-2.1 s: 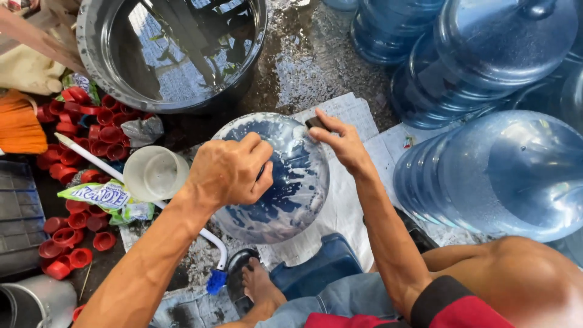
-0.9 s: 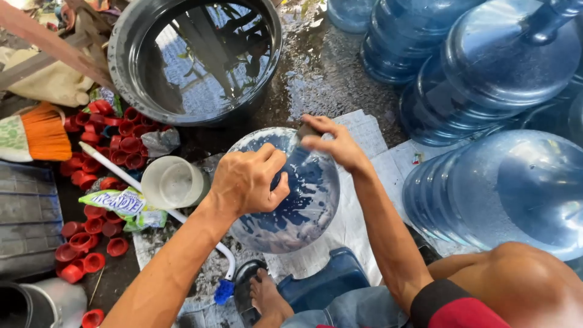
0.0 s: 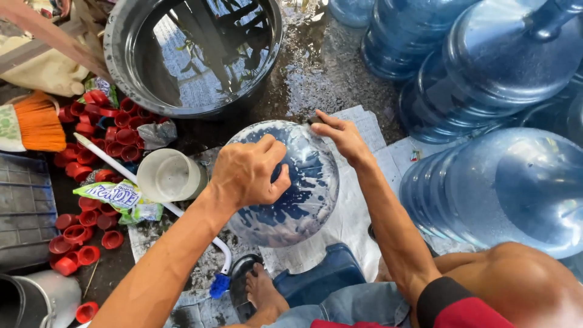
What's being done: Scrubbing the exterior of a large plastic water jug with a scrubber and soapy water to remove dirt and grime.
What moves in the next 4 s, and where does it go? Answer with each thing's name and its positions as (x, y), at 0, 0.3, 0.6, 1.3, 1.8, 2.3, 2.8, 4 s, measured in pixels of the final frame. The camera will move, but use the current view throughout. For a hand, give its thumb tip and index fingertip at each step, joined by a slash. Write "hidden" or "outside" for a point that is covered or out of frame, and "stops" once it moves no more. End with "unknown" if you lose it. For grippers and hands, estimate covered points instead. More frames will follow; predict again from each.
large blue plastic water jug: (281, 186) (280, 187) (281, 186) (278, 186) (273, 181) (273, 185) (270, 155) (247, 191)
small black scrub brush: (316, 121) (289, 110) (275, 110) (288, 119) (318, 143) (316, 183) (308, 156) (195, 113)
left hand: (286, 166)/(273, 163) (285, 166)/(271, 164) (286, 165)/(272, 163) (290, 163)/(275, 159) (285, 164)/(276, 160) (286, 154)/(277, 155) (281, 98)/(268, 99) (251, 142)/(219, 120)
right hand: (308, 128)/(312, 112) (279, 121)/(287, 100) (266, 120)/(272, 98) (270, 140)/(275, 112) (298, 161)/(309, 131) (304, 219)/(304, 172) (289, 179)/(303, 141) (221, 161)/(195, 105)

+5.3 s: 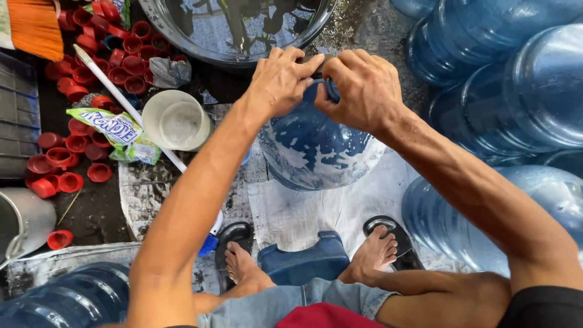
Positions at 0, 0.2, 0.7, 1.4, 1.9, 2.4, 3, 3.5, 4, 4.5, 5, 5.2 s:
large blue plastic water jug: (319, 135) (335, 120) (342, 97) (337, 106) (340, 111) (340, 117) (338, 117) (350, 121) (350, 119) (336, 117) (362, 104) (368, 103)
small black scrub brush: (316, 67) (327, 52) (315, 105) (313, 111) (317, 71) (304, 81) (350, 150) (327, 120) (351, 145) (331, 130) (314, 117) (343, 133)
left hand: (311, 79)/(322, 58) (315, 70)/(329, 49) (307, 122)/(309, 98) (304, 113)/(314, 93) (312, 89)/(320, 63) (299, 95)/(304, 71) (346, 157)/(351, 138) (328, 128)/(325, 110) (345, 150)/(360, 138) (397, 137)/(407, 126) (320, 127)/(301, 104) (348, 139)/(329, 116)
right hand: (325, 84)/(333, 80) (345, 64)/(352, 64) (346, 61)/(353, 62) (343, 67)/(351, 66) (346, 61)/(355, 64) (341, 53)/(365, 57) (351, 68)/(367, 79) (356, 75)/(368, 79) (352, 80)/(372, 78) (348, 77)/(368, 73) (428, 26)/(433, 26) (453, 32)/(452, 35)

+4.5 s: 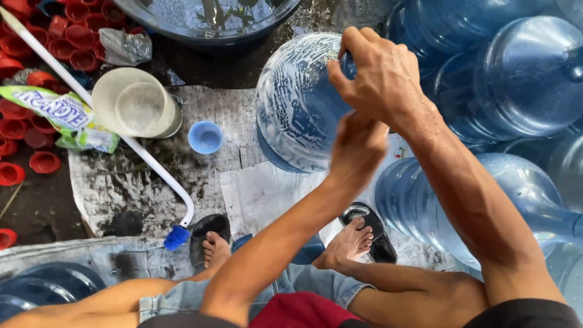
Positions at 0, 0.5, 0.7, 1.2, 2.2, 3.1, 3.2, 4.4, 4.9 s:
large blue plastic water jug: (314, 105) (341, 90) (347, 90) (354, 91) (355, 87) (359, 87) (360, 88) (357, 104) (355, 106)
small black scrub brush: (309, 119) (291, 104) (321, 122) (319, 111) (148, 97) (311, 112) (328, 119) (308, 91) (317, 100)
left hand: (376, 127)/(387, 115) (297, 116)/(276, 90) (326, 128)/(307, 103) (322, 119)/(307, 94) (152, 102)/(144, 96) (328, 127)/(304, 110) (342, 131)/(318, 108) (306, 100)/(298, 84) (314, 108)/(308, 86)
right hand: (327, 61)/(348, 57) (410, 8)/(416, 8) (435, 15)/(434, 19) (449, 23)/(441, 26) (439, 10)/(443, 8) (469, 38)/(465, 46) (470, 38)/(467, 44) (460, 63)/(448, 61) (454, 70)/(442, 63)

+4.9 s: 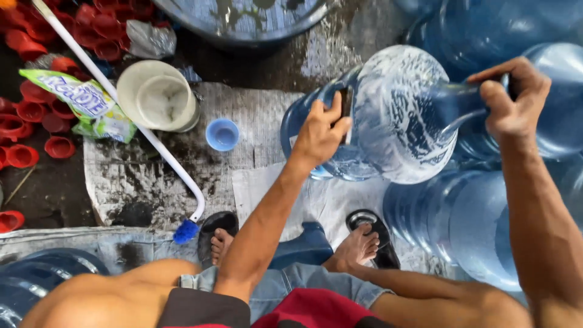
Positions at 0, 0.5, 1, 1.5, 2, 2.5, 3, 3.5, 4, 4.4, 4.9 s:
large blue plastic water jug: (383, 118) (374, 132) (377, 121) (377, 116) (379, 111) (380, 97) (380, 99) (381, 97) (389, 91) (383, 110) (374, 118)
small black scrub brush: (344, 109) (312, 117) (318, 114) (339, 124) (321, 121) (322, 123) (343, 132) (334, 136) (326, 128) (328, 123) (302, 111)
left hand: (342, 116)/(336, 95) (320, 121)/(315, 103) (324, 127)/(311, 105) (346, 131)/(329, 109) (339, 134)/(321, 111) (338, 140)/(319, 122) (349, 141)/(331, 123) (352, 143)/(313, 116) (343, 141)/(316, 116) (341, 131)/(325, 105) (315, 123)/(304, 105)
right hand: (486, 92)/(473, 84) (462, 95)/(455, 88) (476, 85)/(464, 79) (481, 78)/(470, 74) (482, 67)/(474, 67) (484, 56)/(481, 61) (480, 51)/(483, 61) (482, 52)/(488, 63) (490, 61)/(492, 69) (482, 74)/(482, 76) (469, 94)/(464, 90)

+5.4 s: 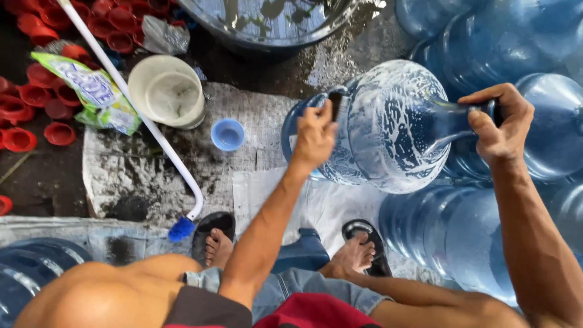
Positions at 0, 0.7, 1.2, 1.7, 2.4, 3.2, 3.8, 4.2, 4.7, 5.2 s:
large blue plastic water jug: (378, 128) (340, 122) (341, 113) (352, 107) (362, 102) (355, 104) (353, 111) (355, 121) (358, 116) (353, 116)
small black scrub brush: (335, 107) (280, 119) (284, 113) (315, 140) (337, 58) (326, 134) (307, 80) (306, 123) (315, 127) (323, 104)
left hand: (328, 119)/(324, 102) (283, 124)/(277, 110) (283, 118)/(273, 99) (322, 151)/(307, 133) (342, 73)/(330, 55) (328, 141)/(315, 130) (311, 93)/(305, 78) (313, 131)/(302, 113) (318, 139)/(307, 119) (327, 115)/(320, 93)
right hand: (472, 111)/(467, 102) (374, 76)/(408, 74) (448, 90)/(452, 78) (456, 68)/(460, 71) (465, 78)/(462, 79) (468, 78)/(461, 80) (466, 87)/(460, 87) (470, 100)/(464, 95) (469, 95)/(462, 92) (465, 93)/(458, 90)

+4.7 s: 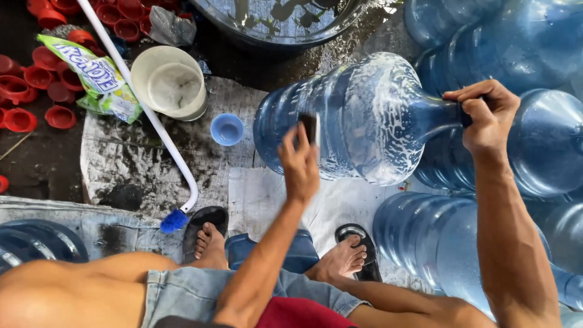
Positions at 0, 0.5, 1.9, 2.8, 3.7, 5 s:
large blue plastic water jug: (353, 120) (348, 121) (349, 118) (352, 124) (345, 134) (339, 140)
small black scrub brush: (309, 129) (318, 107) (330, 154) (303, 117) (301, 129) (305, 103)
left hand: (311, 142)/(302, 121) (322, 118)/(315, 95) (337, 158)/(324, 138) (311, 128)/(307, 108) (308, 137)/(294, 118) (312, 112)/(306, 109)
right hand: (465, 106)/(458, 103) (461, 104)/(455, 100) (462, 98)/(456, 96) (469, 96)/(475, 93) (452, 98)/(463, 90) (440, 87)/(451, 80)

